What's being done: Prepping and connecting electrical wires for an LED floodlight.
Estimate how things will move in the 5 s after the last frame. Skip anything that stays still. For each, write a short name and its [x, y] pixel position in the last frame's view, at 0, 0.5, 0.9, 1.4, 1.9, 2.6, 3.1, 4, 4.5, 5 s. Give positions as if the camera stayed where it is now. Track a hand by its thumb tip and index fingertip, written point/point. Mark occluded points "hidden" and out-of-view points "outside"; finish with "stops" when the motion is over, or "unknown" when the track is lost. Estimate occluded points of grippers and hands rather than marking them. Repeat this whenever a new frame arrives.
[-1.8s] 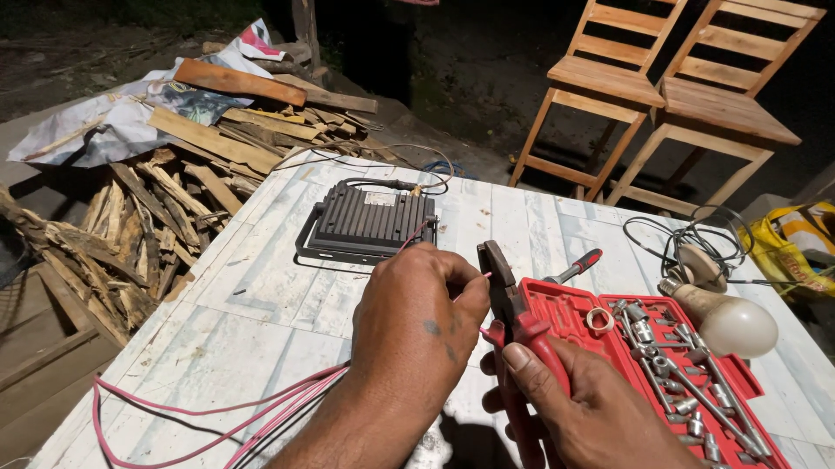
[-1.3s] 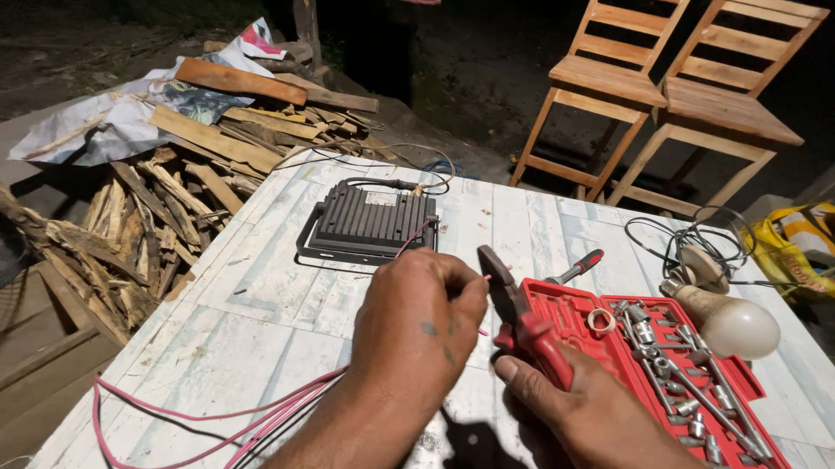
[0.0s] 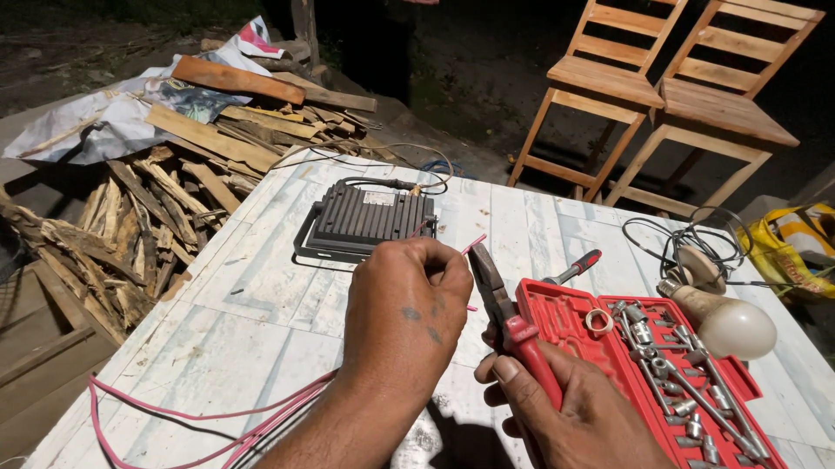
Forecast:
red-handled pliers: [510, 322] [510, 322] [516, 325] [558, 343] [745, 249] [553, 297] [575, 247] [561, 273] [591, 257] [532, 273]
pink and black electrical wire: [467, 249] [468, 248] [468, 249] [487, 280] [499, 275] [489, 257] [538, 309] [546, 297] [541, 308] [551, 294]
left hand: [460, 264]/[458, 272] [461, 264]/[460, 276] [465, 262]/[460, 274] [478, 289]/[477, 290] [484, 285]/[491, 305] [486, 270]/[503, 286] [541, 303]/[537, 337] [548, 303]/[546, 342] [533, 311]/[513, 342] [552, 296]/[559, 316]
right hand: [503, 370]/[494, 365] [501, 367]/[492, 354] [507, 363]/[511, 348] [582, 399]/[557, 344] [700, 289]/[692, 279] [553, 357]/[535, 338] [555, 288]/[559, 312] [558, 295]/[537, 322] [562, 306]/[567, 292] [552, 279]/[533, 303]

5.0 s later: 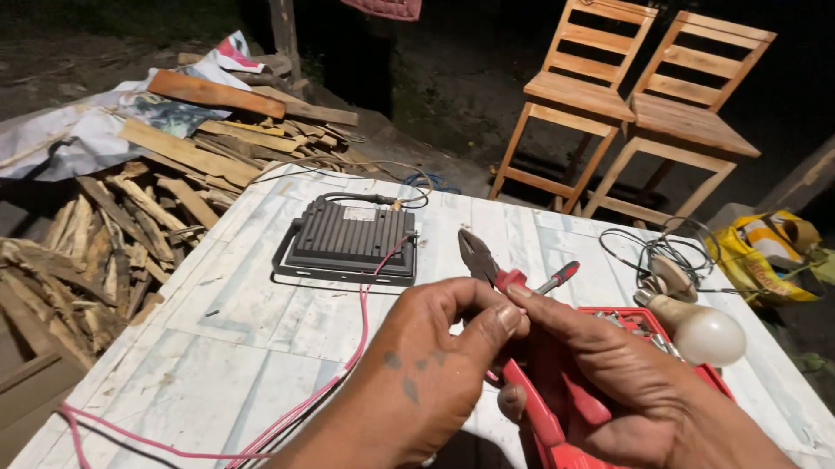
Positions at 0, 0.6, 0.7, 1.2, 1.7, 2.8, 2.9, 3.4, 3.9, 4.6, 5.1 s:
red-handled pliers: [502, 287] [543, 279] [556, 290] [553, 338] [614, 342] [400, 320] [393, 322] [374, 337] [368, 358] [362, 338] [371, 348]
pink and black electrical wire: [519, 307] [516, 287] [497, 264] [481, 263] [498, 308] [360, 265] [358, 266] [335, 269] [326, 305] [319, 286] [322, 289]
left hand: [519, 310]/[527, 330] [521, 296]/[525, 319] [502, 279]/[505, 301] [472, 274]/[485, 295] [489, 319]/[485, 352] [335, 222]/[339, 218] [335, 226]/[342, 220] [329, 239]/[342, 234] [261, 245]/[277, 248] [243, 231]/[264, 238] [247, 231]/[266, 237]
right hand: [521, 292]/[504, 317] [551, 304]/[522, 329] [551, 332]/[533, 335] [576, 396]/[556, 369] [661, 385]/[614, 371] [398, 349]/[382, 363] [393, 352]/[376, 361] [398, 375]/[350, 378] [374, 370]/[360, 402] [357, 378]/[350, 390] [386, 410]/[388, 411]

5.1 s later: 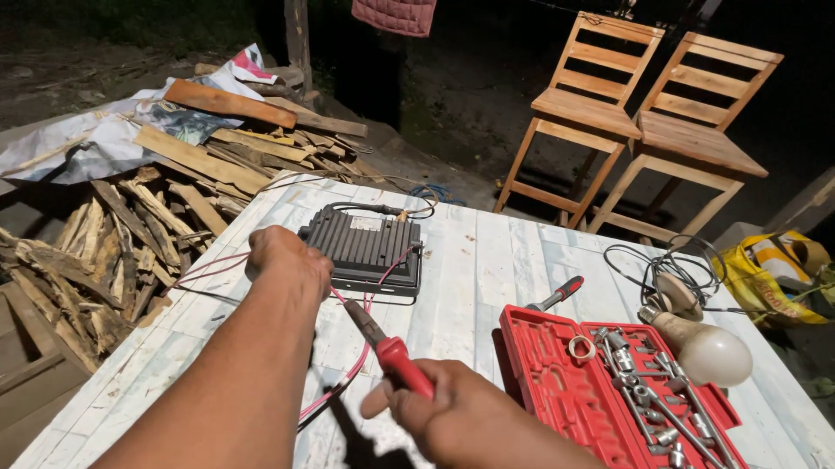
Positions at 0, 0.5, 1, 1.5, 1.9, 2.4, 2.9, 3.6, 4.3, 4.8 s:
red-handled pliers: [389, 352] [477, 288] [473, 307] [489, 195] [519, 199] [507, 184] [563, 177] [567, 201] [498, 336] [490, 335]
pink and black electrical wire: [337, 294] [242, 143] [331, 210] [411, 243] [429, 242] [428, 256] [467, 242] [505, 241] [462, 281] [458, 291]
left hand: [268, 236]/[285, 242] [154, 115]/[165, 129] [250, 164]/[265, 175] [395, 227]/[391, 222] [380, 218]/[390, 212] [431, 254]/[446, 232] [415, 246]/[458, 329] [508, 245]/[477, 276] [450, 288]/[448, 292] [453, 296]/[446, 303]
right hand: [402, 412]/[403, 414] [495, 317]/[459, 327] [496, 357]/[440, 347] [431, 259]/[436, 242] [456, 266]/[458, 240] [451, 245]/[454, 235] [509, 215]/[510, 226] [547, 215]/[528, 239] [518, 368]/[484, 388] [501, 367]/[476, 393]

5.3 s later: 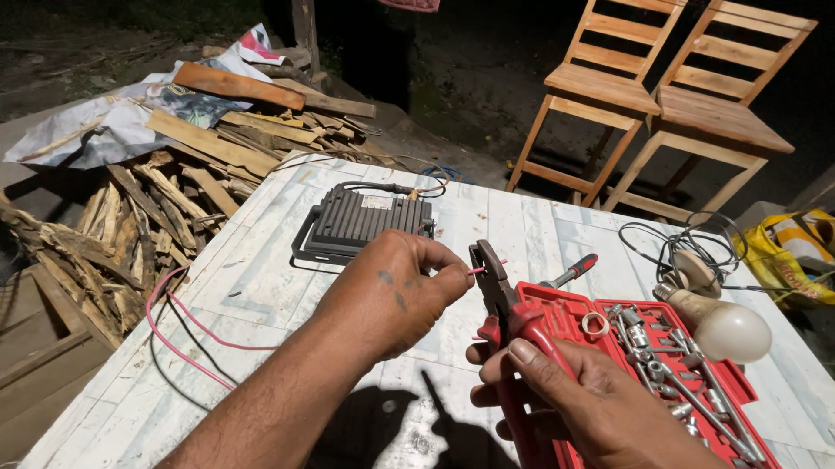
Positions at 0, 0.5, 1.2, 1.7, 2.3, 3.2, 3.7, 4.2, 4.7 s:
pink and black electrical wire: [476, 271] [478, 273] [499, 261] [477, 260] [473, 268] [472, 270] [468, 260] [464, 236] [462, 234]
left hand: [472, 277]/[461, 283] [478, 280]/[465, 289] [477, 278]/[461, 290] [468, 269]/[462, 276] [470, 274]/[465, 315] [461, 269]/[464, 305] [463, 261]/[469, 303] [449, 238]/[464, 276] [448, 238]/[461, 271]
right hand: [519, 348]/[499, 375] [521, 344]/[509, 375] [520, 350]/[495, 367] [531, 345]/[497, 381] [532, 343]/[502, 387] [525, 340]/[491, 382] [523, 341]/[496, 370] [516, 354]/[482, 380] [511, 352]/[479, 380]

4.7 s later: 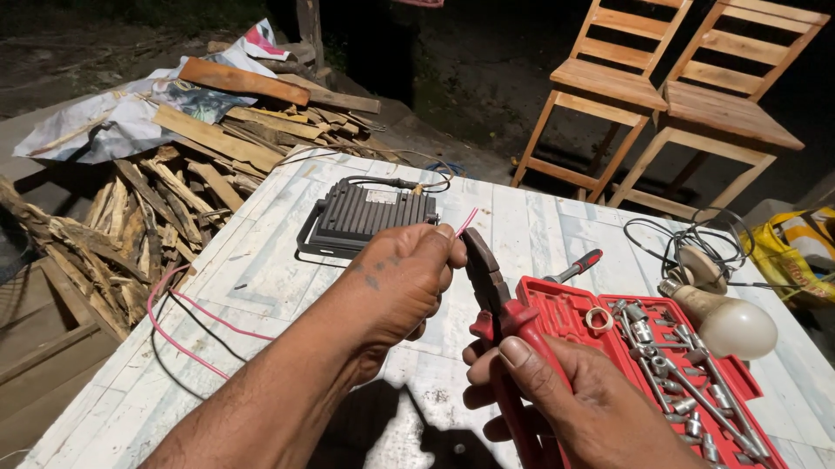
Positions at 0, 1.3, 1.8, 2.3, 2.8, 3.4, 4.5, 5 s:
red-handled pliers: [506, 314] [523, 321] [510, 317] [518, 292] [526, 275] [549, 261] [587, 338] [588, 255]
pink and black electrical wire: [463, 227] [463, 237] [447, 249] [448, 228] [458, 211] [474, 214] [484, 303] [464, 249]
left hand: [449, 231]/[462, 264] [454, 249]/[453, 278] [436, 258]/[444, 284] [439, 238]/[446, 268] [446, 226]/[456, 259] [458, 234]/[462, 267] [478, 310]/[475, 320] [450, 263]/[468, 279]
right hand: [511, 346]/[480, 374] [521, 354]/[523, 373] [512, 355]/[524, 371] [517, 331]/[524, 315] [527, 316]/[530, 298] [556, 300]/[548, 271] [611, 370]/[631, 390] [571, 310]/[556, 317]

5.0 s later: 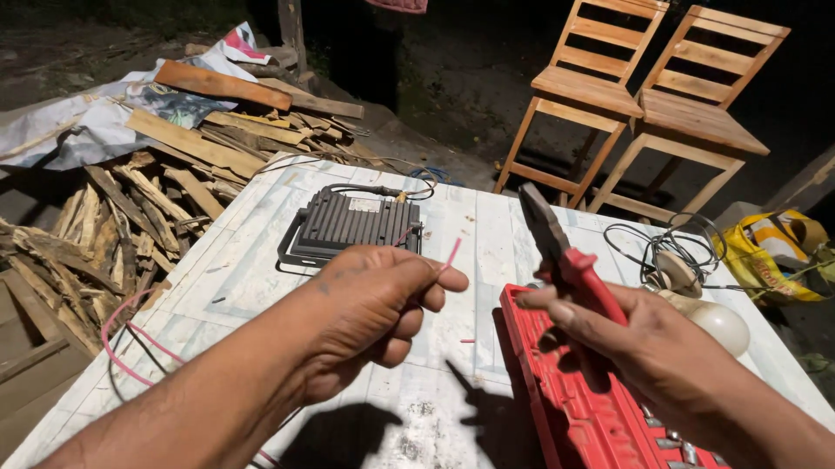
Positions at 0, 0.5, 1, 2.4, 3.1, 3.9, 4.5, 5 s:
red-handled pliers: [569, 262] [501, 227] [507, 235] [523, 229] [511, 325] [504, 330] stops
pink and black electrical wire: [450, 258] [470, 288] [488, 278] [509, 280] [444, 248] [448, 256] stops
left hand: [437, 271]/[454, 287] [459, 288]/[476, 322] [492, 290]/[490, 293] [501, 286]/[517, 312] [440, 264]/[456, 279] [442, 279]/[437, 312] [443, 280]/[435, 309] [444, 280]/[438, 305]
right hand: [553, 315]/[540, 321] [491, 263]/[472, 277] [507, 251]/[496, 274] [523, 250]/[501, 283] [512, 371]/[498, 371] [505, 375]/[496, 377] [508, 384]/[504, 379] [506, 385]/[503, 385]

